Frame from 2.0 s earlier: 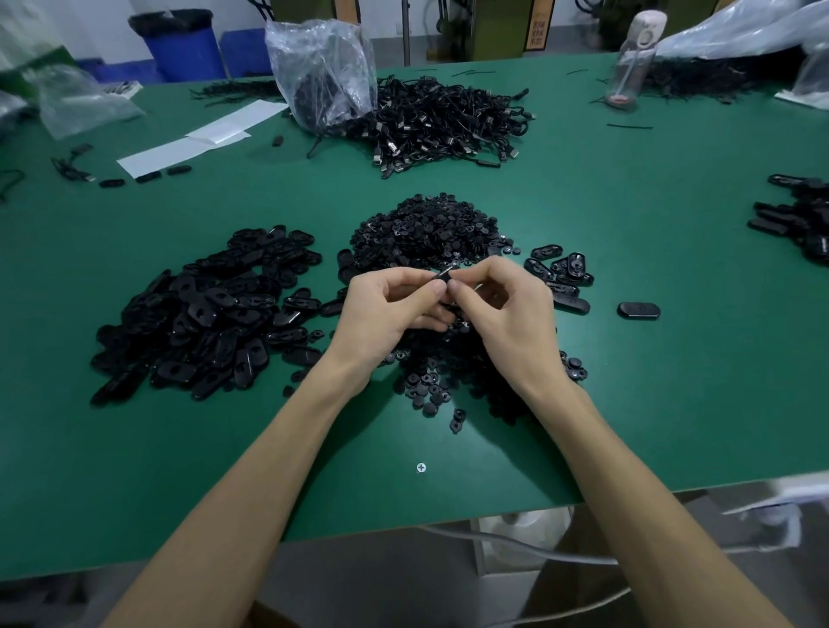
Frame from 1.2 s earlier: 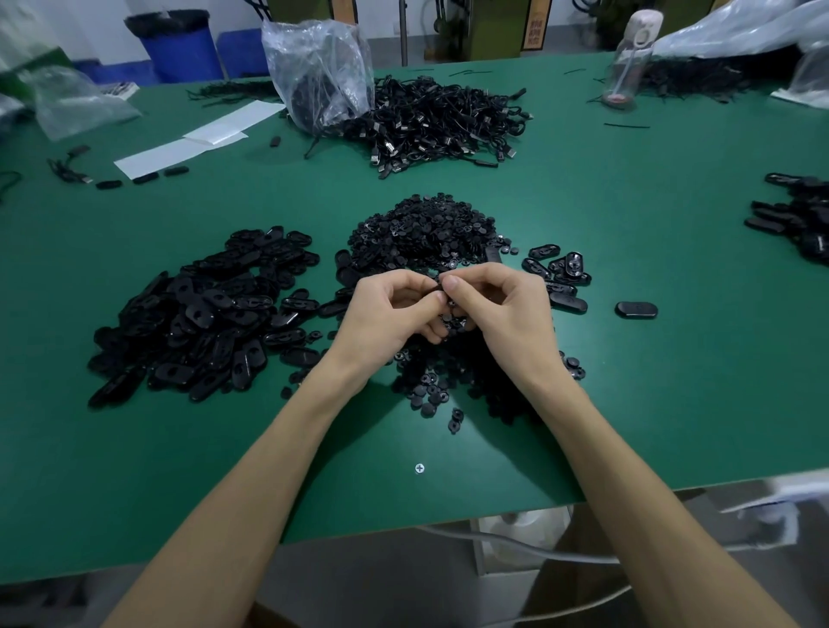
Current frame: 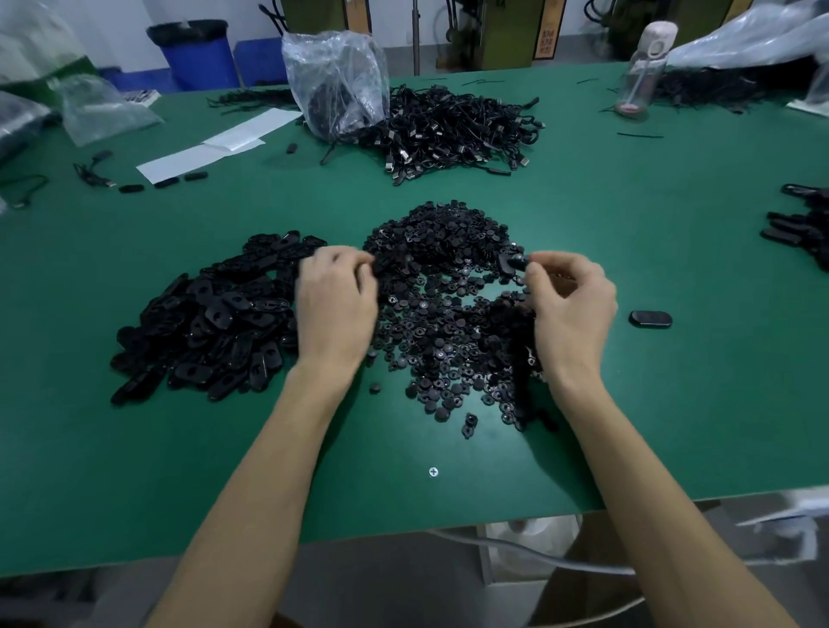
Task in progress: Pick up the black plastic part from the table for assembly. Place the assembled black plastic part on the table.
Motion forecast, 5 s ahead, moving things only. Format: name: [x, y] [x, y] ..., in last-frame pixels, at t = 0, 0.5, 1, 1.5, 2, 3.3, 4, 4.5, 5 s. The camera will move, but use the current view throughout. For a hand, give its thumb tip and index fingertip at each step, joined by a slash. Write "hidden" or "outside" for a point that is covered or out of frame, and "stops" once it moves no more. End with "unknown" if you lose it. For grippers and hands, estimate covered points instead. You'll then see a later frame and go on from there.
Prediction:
black oval plastic shell: hidden hidden hidden hidden hidden [427, 276] [439, 292] [445, 298] [451, 299]
left hand: [364, 264]/[364, 257] [340, 285]/[321, 307] [343, 276]/[338, 296] [336, 287]/[340, 315] [308, 291]/[314, 267] [428, 280]/[427, 256] [442, 289]/[443, 270] [442, 297]/[447, 275] [456, 301]/[461, 286]
right hand: [535, 264]/[531, 257] [544, 291]/[559, 263] [481, 302]/[483, 297] [494, 287]/[491, 296] [493, 287]/[491, 293] [493, 286]/[487, 276] [469, 290]/[475, 284] [478, 283]/[472, 279] [474, 283]/[469, 283]

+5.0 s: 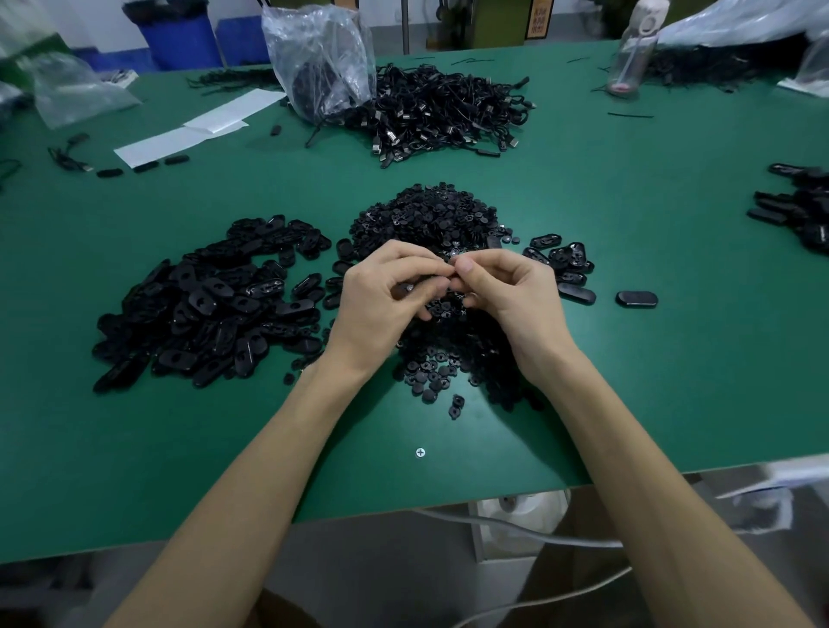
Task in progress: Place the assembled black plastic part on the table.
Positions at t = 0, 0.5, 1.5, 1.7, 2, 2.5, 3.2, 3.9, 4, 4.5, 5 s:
black oval plastic shell: [438, 281] [441, 276] [421, 259] [424, 258] [434, 261] [429, 259] [440, 272] [439, 270] [442, 267] [442, 275] [435, 285]
left hand: [443, 283]/[448, 268] [435, 272]/[435, 272] [432, 279]/[425, 239] [430, 279]/[421, 239] [435, 282]/[431, 248] [415, 258]/[409, 255] [436, 280]/[429, 279] [432, 267]/[432, 260] [433, 272]/[440, 265] [436, 286]/[437, 273] [429, 294]/[432, 281]
right hand: [461, 265]/[456, 264] [449, 278]/[446, 268] [455, 271]/[448, 262] [456, 273]/[455, 265] [454, 275]/[456, 270] [448, 277]/[450, 271] [453, 278]/[451, 272] [445, 275]/[443, 269] [444, 274]/[447, 261] [446, 280]/[450, 270] [440, 292]/[443, 282]

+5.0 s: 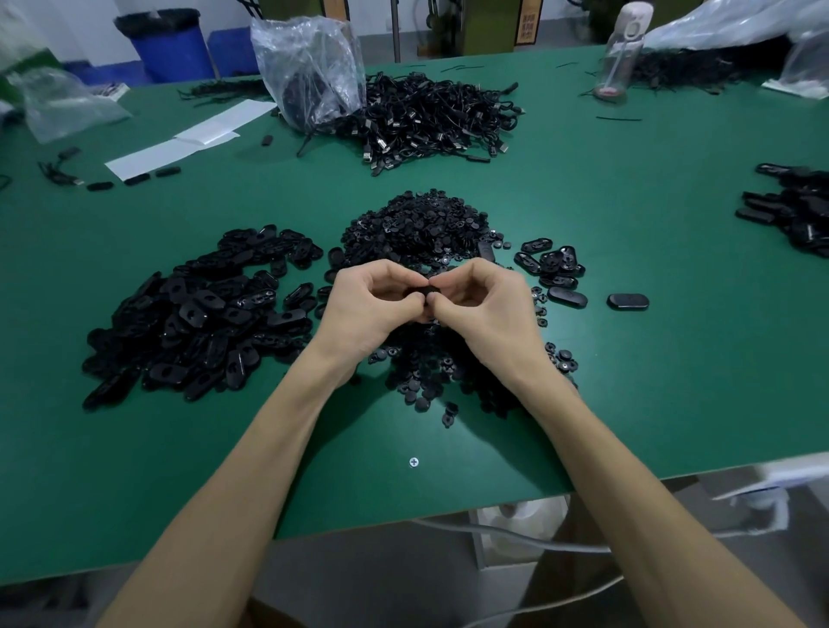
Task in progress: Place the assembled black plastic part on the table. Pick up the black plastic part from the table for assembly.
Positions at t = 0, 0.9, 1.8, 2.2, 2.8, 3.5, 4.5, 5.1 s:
black oval plastic shell: [426, 293] [485, 253] hidden hidden hidden hidden hidden hidden
black oval plastic shell: hidden hidden hidden [400, 263] [418, 272] [425, 282] [415, 272] [423, 277]
left hand: [420, 302]/[423, 289] [355, 266]/[365, 248] [285, 328]/[280, 314] [395, 278]/[403, 255] [417, 290]/[426, 255] [430, 302]/[427, 260] [417, 286]/[421, 246] [432, 292]/[424, 269]
right hand: [431, 299]/[434, 289] [497, 262]/[495, 249] [461, 292]/[469, 276] [454, 291]/[458, 283] [456, 278]/[450, 277] [444, 286]/[442, 275] [438, 288]/[439, 278] [437, 280]/[433, 268]

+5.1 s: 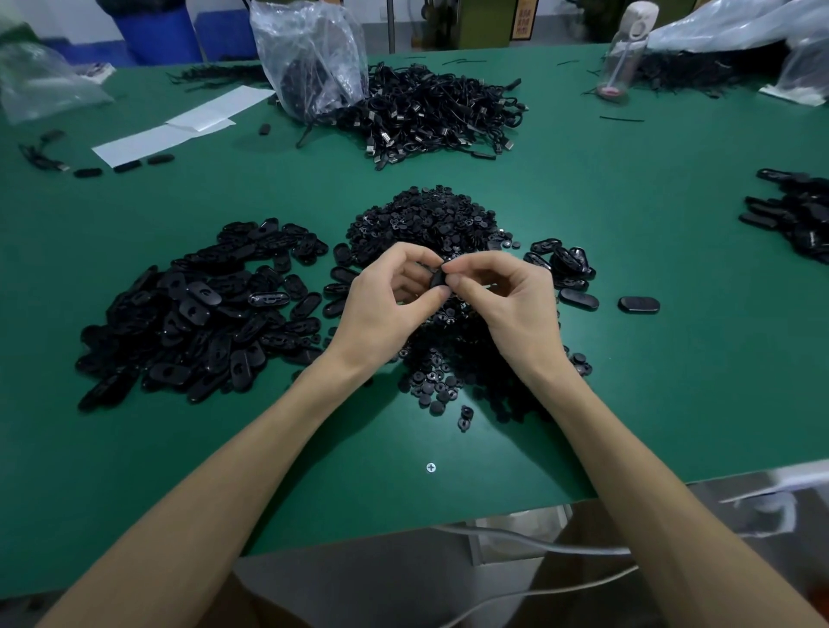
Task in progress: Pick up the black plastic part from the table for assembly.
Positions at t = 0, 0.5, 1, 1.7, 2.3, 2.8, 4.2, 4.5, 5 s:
black oval plastic shell: [438, 277] [439, 272] [443, 273] [441, 272] [445, 271] [447, 273] [427, 291] [439, 287] [521, 237]
left hand: [446, 293]/[439, 269] [438, 288]/[435, 267] [437, 282]/[440, 265] [427, 278]/[431, 262] [430, 274]/[433, 261] [441, 285]/[441, 268] [428, 299]/[435, 283] [431, 297]/[434, 277] [333, 251]/[337, 241]
right hand: [451, 281]/[448, 269] [452, 281]/[450, 271] [456, 273]/[455, 266] [457, 275]/[457, 269] [458, 276]/[457, 269] [457, 278]/[456, 272] [443, 297]/[444, 290] [450, 288]/[450, 284] [534, 249]/[536, 240]

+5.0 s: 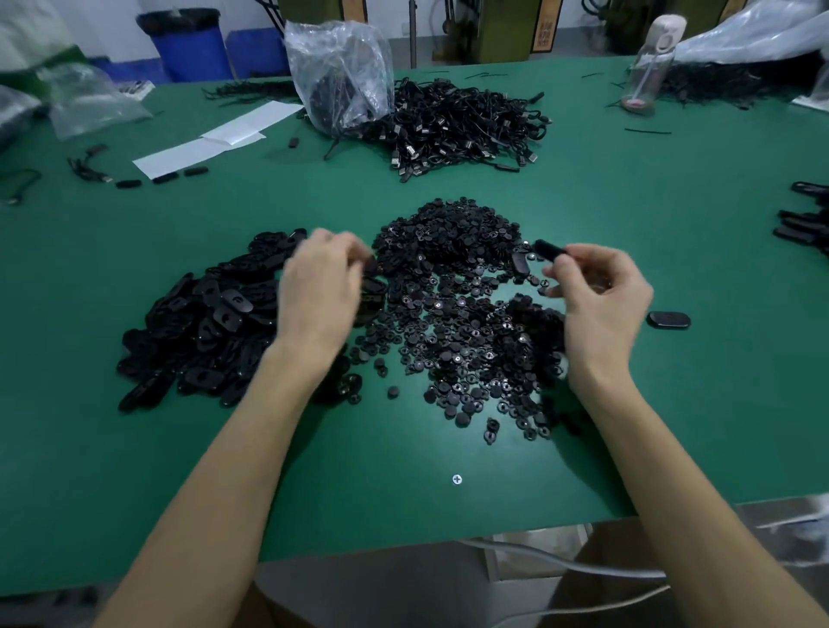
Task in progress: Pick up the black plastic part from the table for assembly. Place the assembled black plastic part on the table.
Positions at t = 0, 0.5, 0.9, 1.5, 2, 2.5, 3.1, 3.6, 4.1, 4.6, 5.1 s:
black oval plastic shell: hidden hidden hidden hidden [398, 273] [303, 249] [412, 274] [445, 309] [459, 306] stops
left hand: [361, 262]/[365, 252] [322, 298]/[309, 301] [325, 284]/[309, 282] [325, 307]/[309, 304] [394, 270]/[408, 263] [320, 250]/[317, 242] [424, 276]/[430, 252] [454, 316]/[464, 282] [467, 319]/[473, 294] [467, 317]/[478, 282] [466, 319]/[469, 289]
right hand: [561, 262]/[563, 254] [574, 280]/[587, 250] [524, 282]/[526, 269] [500, 297]/[506, 298] [508, 295]/[508, 293] [508, 295]/[509, 291] [517, 294]/[511, 280] [505, 298]/[497, 275] [479, 302]/[481, 276] [483, 300]/[478, 276] [481, 302]/[484, 277]

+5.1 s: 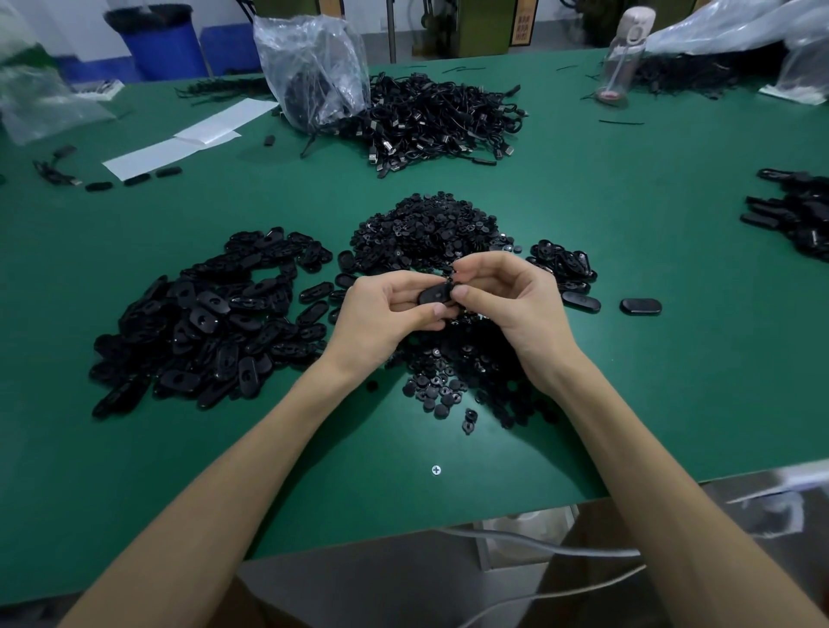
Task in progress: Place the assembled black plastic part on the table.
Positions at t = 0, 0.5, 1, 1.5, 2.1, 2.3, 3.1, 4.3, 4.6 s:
black oval plastic shell: [435, 294] [433, 290] [440, 281] [442, 285] [413, 277] [413, 277] [434, 281] [425, 294] [428, 291]
left hand: [443, 312]/[445, 283] [441, 305]/[440, 286] [427, 290]/[440, 286] [435, 299]/[442, 296] [418, 282]/[418, 285] [417, 281]/[417, 286] [430, 287]/[432, 291] [427, 299]/[427, 301] [430, 297]/[433, 298]
right hand: [457, 295]/[460, 270] [457, 291]/[462, 272] [458, 288]/[467, 267] [452, 296]/[461, 282] [452, 294]/[432, 271] [455, 296]/[434, 260] [450, 287]/[448, 290] [446, 296]/[453, 308] [448, 294]/[458, 306]

